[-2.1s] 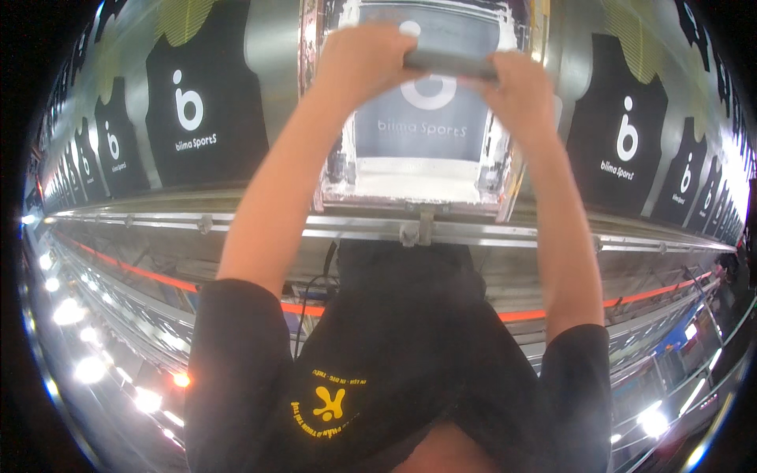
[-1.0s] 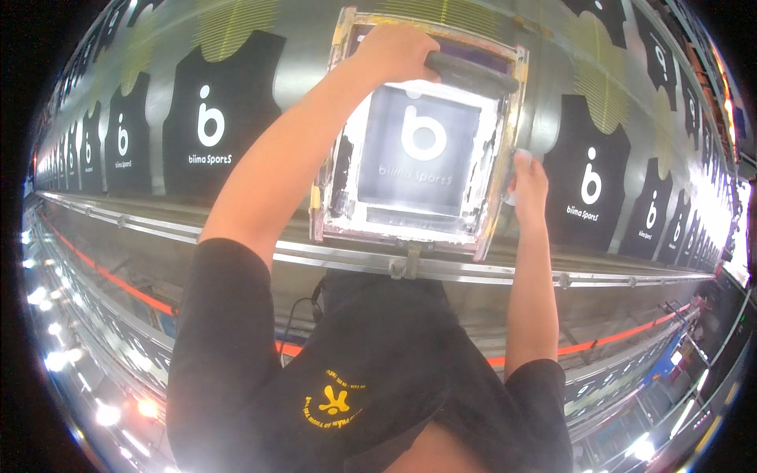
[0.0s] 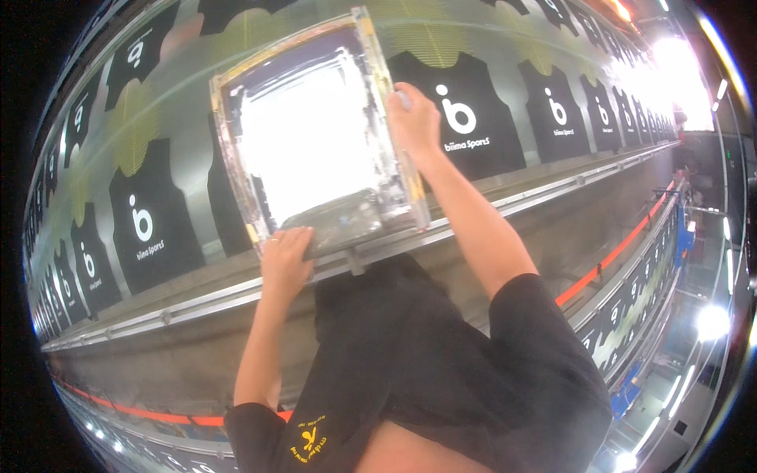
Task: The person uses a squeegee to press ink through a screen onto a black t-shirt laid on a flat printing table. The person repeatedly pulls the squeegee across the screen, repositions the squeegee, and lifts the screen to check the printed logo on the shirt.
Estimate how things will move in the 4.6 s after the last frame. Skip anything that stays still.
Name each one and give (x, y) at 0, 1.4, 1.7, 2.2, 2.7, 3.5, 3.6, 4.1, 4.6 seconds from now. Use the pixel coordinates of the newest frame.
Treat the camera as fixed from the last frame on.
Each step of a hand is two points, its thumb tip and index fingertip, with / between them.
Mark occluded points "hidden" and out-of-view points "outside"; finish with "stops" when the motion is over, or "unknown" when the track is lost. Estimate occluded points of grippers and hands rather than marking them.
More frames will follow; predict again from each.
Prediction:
dark grey squeegee: (331, 225) (473, 118) (444, 62) (453, 78) (486, 192) (452, 70) (457, 96) (471, 159) (473, 125)
ink-covered printing screen with frame: (317, 140) (457, 128) (453, 124) (469, 121) stops
left hand: (307, 259)/(308, 231) (461, 126)/(455, 120) (442, 72)/(429, 64) (445, 91)/(428, 80) (465, 208)/(471, 195) (442, 76)/(427, 70) (450, 105)/(432, 98) (467, 174)/(449, 166) (470, 138)/(450, 126)
right hand: (393, 98)/(398, 90) (506, 112)/(508, 104) (513, 112)/(519, 108) (463, 88)/(478, 82) (503, 193)/(510, 185) (463, 82)/(472, 74) (470, 104)/(482, 97) (483, 168)/(494, 156) (518, 106)/(516, 108)

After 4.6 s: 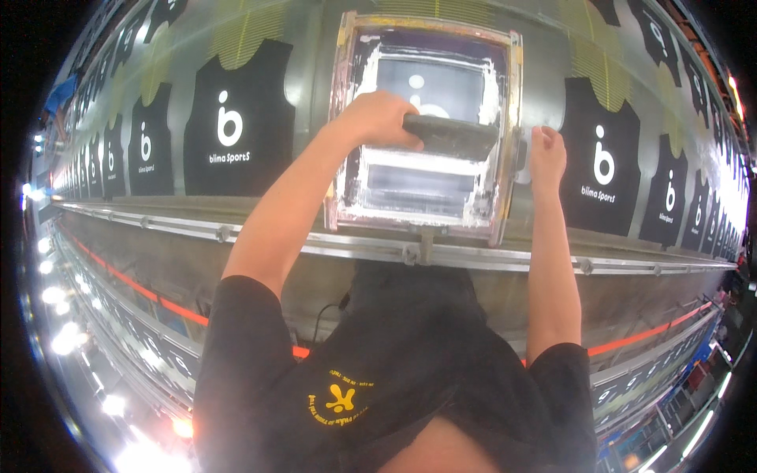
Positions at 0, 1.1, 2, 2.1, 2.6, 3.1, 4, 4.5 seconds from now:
dark grey squeegee: (438, 134) (499, 226) (600, 229) (600, 232) (621, 118) (616, 103) (604, 238) (618, 104)
ink-covered printing screen with frame: (425, 124) (500, 138) (606, 165) (608, 168) (585, 162) (606, 164) stops
left hand: (419, 149)/(409, 126) (473, 248)/(487, 228) (583, 237)/(594, 222) (585, 239)/(595, 226) (612, 124)/(604, 109) (606, 108)/(597, 94) (586, 240)/(590, 229) (612, 110)/(603, 96)
right hand: (539, 128)/(540, 131) (601, 143)/(597, 145) (645, 167)/(643, 165) (643, 168)/(641, 166) (637, 170)/(636, 169) (622, 116)/(629, 105) (614, 244)/(625, 237) (623, 119)/(629, 115)

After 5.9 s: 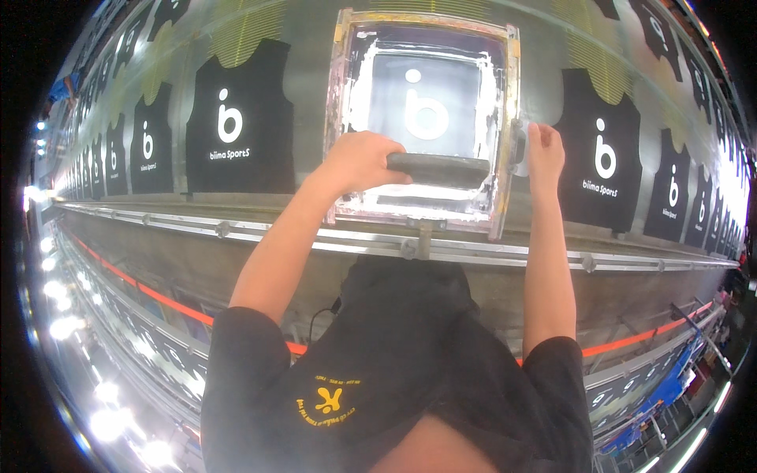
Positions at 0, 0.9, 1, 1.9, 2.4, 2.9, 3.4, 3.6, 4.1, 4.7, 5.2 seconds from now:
dark grey squeegee: (426, 169) (439, 106) (421, 170) (314, 115) (372, 135) (427, 167) (426, 126) (414, 198) (335, 148) (275, 153) (249, 205)
ink-covered printing screen with frame: (423, 118) (425, 115) (428, 109) (426, 113) (425, 115) (429, 111) (429, 110) (422, 109) (471, 106) (389, 127) (303, 169)
left hand: (408, 179)/(396, 159) (417, 109)/(417, 96) (402, 175)/(414, 166) (326, 134)/(313, 138) (375, 159)/(357, 153) (400, 183)/(407, 163) (401, 146)/(417, 127) (394, 214)/(409, 194) (316, 142)/(328, 133) (261, 132)/(274, 139) (235, 160)/(229, 181)
right hand: (533, 125)/(537, 130) (528, 123)/(529, 126) (530, 121)/(529, 126) (533, 129)/(529, 132) (536, 128)/(534, 130) (537, 125)/(533, 129) (537, 128)/(534, 128) (534, 125)/(531, 124) (602, 165)/(599, 157) (553, 159)/(553, 149) (617, 159)/(609, 141)

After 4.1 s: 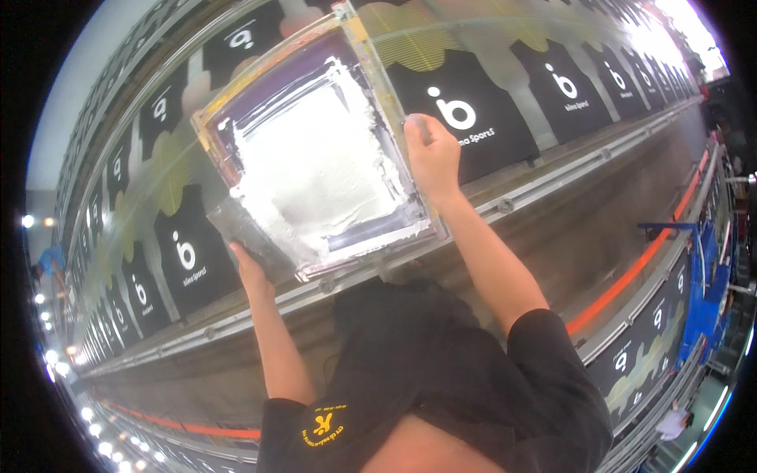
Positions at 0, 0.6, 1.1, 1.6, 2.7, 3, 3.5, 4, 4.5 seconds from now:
dark grey squeegee: (252, 241) (204, 258) (186, 286) (190, 281) (269, 241) (244, 249) (183, 299) (160, 302) (151, 312)
ink-covered printing screen with frame: (317, 160) (294, 197) (253, 269) (258, 267) (254, 259) (217, 259) (143, 300) (131, 311) (130, 309)
left hand: (233, 242)/(246, 234) (186, 246)/(204, 250) (165, 259)/(178, 280) (179, 257)/(175, 279) (243, 246)/(278, 239) (220, 255)/(255, 250) (171, 311)/(189, 299) (149, 305)/(167, 298) (141, 316)/(155, 311)
right hand: (406, 124)/(408, 120) (393, 152)/(396, 144) (447, 106)/(441, 99) (420, 141)/(418, 137) (426, 107)/(428, 104) (387, 115)/(395, 114) (213, 159)/(219, 154) (205, 206)/(214, 198) (175, 249)/(180, 243)

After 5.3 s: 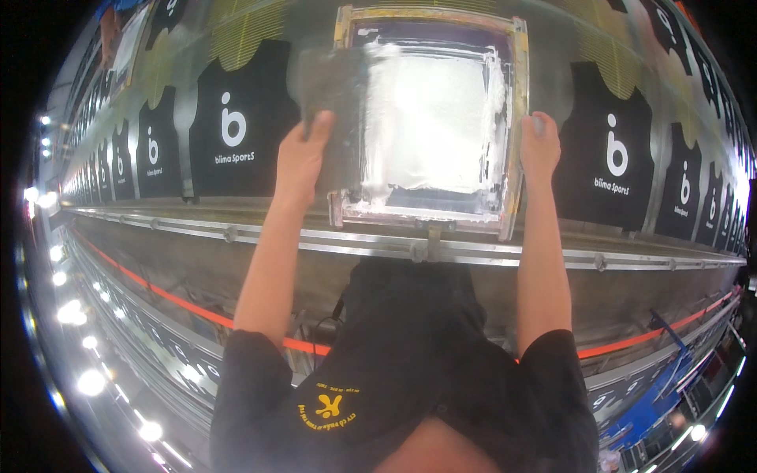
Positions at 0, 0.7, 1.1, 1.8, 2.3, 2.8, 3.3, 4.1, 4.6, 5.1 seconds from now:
dark grey squeegee: (331, 116) (498, 58) (527, 82) (483, 244) (515, 53) (497, 185) (513, 56) (472, 178) (518, 97) (504, 126)
ink-covered printing screen with frame: (426, 122) (496, 133) stops
left hand: (327, 112)/(332, 119) (496, 73)/(471, 54) (516, 97)/(490, 75) (451, 254)/(460, 240) (500, 72)/(473, 52) (472, 186)/(461, 174) (496, 76)/(468, 53) (457, 196)/(437, 175) (496, 110)/(478, 86) (478, 137)/(475, 119)
right hand: (528, 118)/(538, 115) (579, 111)/(597, 103) (540, 102)/(560, 92) (510, 261)/(516, 247) (532, 76)/(548, 69) (513, 193)/(530, 184) (526, 78)/(545, 71) (484, 198)/(510, 186) (604, 137)/(603, 143) (594, 128)/(591, 127)

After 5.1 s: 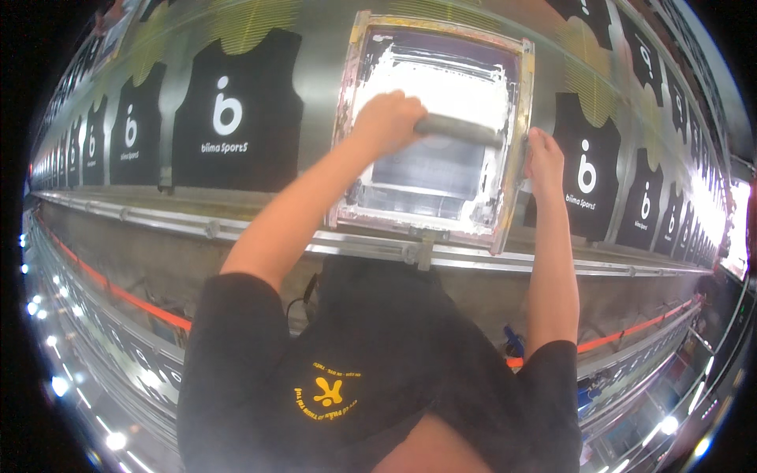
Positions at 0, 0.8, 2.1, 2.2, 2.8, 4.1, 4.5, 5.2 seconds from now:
dark grey squeegee: (445, 127) (265, 188) (236, 143) (234, 156) (231, 140) (254, 47) (231, 170) (240, 132)
ink-covered printing screen with frame: (433, 132) (260, 110) (229, 116) stops
left hand: (420, 136)/(419, 120) (244, 197)/(251, 181) (227, 144)/(217, 137) (224, 160)/(214, 153) (221, 152)/(212, 140) (243, 63)/(230, 56) (223, 177)/(208, 168) (221, 148)/(224, 126)
right hand: (530, 130)/(528, 130) (373, 100)/(378, 100) (249, 146)/(255, 137) (248, 163)/(249, 156) (240, 152)/(248, 136) (257, 58)/(281, 47) (245, 178)/(251, 164) (287, 106)/(296, 108)

